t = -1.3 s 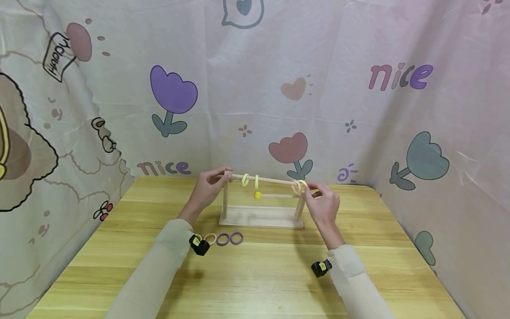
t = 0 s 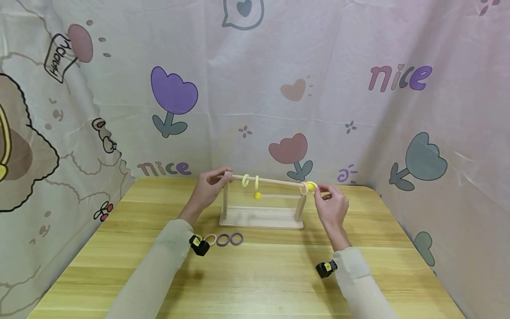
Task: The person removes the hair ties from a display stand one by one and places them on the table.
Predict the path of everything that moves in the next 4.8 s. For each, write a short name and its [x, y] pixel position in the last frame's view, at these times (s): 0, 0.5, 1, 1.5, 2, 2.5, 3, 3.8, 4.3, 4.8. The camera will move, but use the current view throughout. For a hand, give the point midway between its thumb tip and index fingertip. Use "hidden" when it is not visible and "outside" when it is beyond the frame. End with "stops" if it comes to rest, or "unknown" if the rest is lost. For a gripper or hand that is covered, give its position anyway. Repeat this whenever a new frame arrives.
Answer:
yellow hair tie: [312, 187] [313, 188] [314, 193] [312, 200] [308, 208] [302, 213] [293, 216] [276, 226] [268, 229] [261, 232]
right hand: [314, 188] [314, 189] [317, 194] [314, 200] [310, 209] [304, 213] [296, 217] [277, 225] [269, 228] [260, 230]

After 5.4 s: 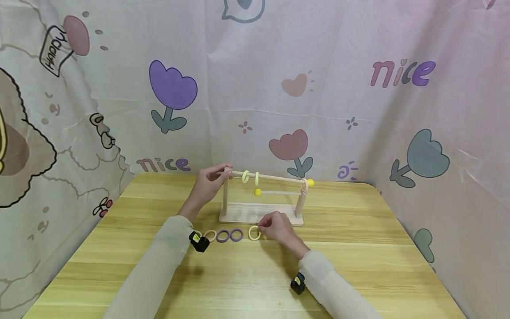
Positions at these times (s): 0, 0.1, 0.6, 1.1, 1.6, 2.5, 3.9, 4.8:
right hand: [253, 231] [252, 231] [249, 232] [249, 232] [257, 228] [284, 204] [305, 184] [308, 183]

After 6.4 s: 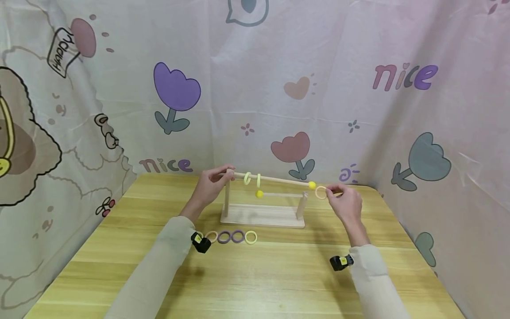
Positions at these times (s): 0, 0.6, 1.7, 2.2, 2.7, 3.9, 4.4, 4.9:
peach hair tie: [321, 192] [308, 200] [275, 222] [267, 230] [264, 231] [263, 236] stops
right hand: [324, 191] [311, 198] [272, 220] [266, 226] [262, 229] [261, 233] stops

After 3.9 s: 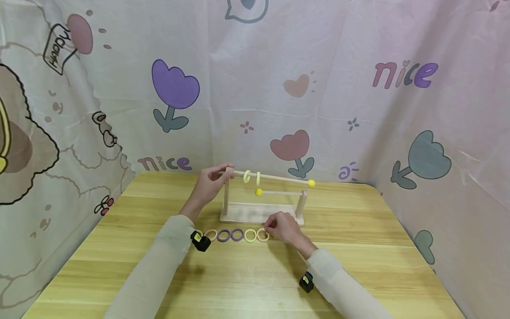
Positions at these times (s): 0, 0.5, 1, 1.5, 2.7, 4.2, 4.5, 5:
right hand: [260, 232] [260, 233] [261, 232] [262, 238] [262, 230] [255, 183] stops

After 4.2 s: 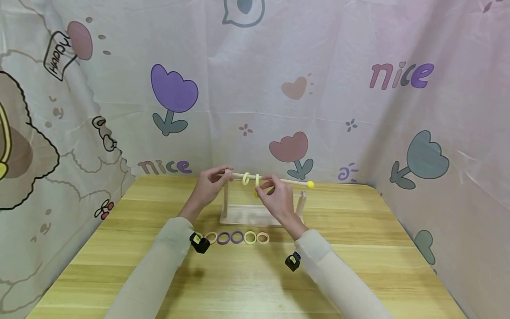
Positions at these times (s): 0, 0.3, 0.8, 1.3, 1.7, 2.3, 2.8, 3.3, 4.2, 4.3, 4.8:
pale yellow hair tie: [257, 180] [258, 180] [258, 179] [260, 181] [268, 181] [276, 182] [284, 182] [296, 183] [310, 185] [310, 185] [316, 186]
right hand: [254, 184] [253, 183] [254, 182] [261, 183] [268, 183] [277, 182] [287, 182] [299, 183] [313, 185] [314, 185] [319, 185]

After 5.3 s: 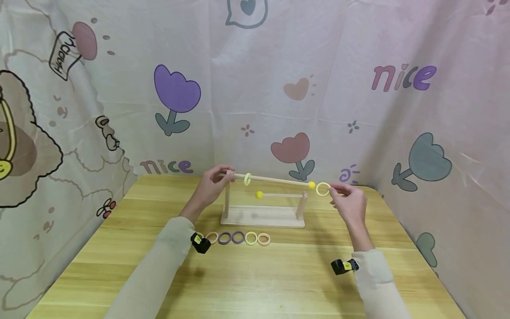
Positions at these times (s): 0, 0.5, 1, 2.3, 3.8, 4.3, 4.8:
pale yellow hair tie: [323, 189] [311, 197] [300, 207] [284, 226] [277, 239] stops
right hand: [327, 188] [316, 196] [304, 207] [284, 224] [276, 236] [279, 224] [273, 205]

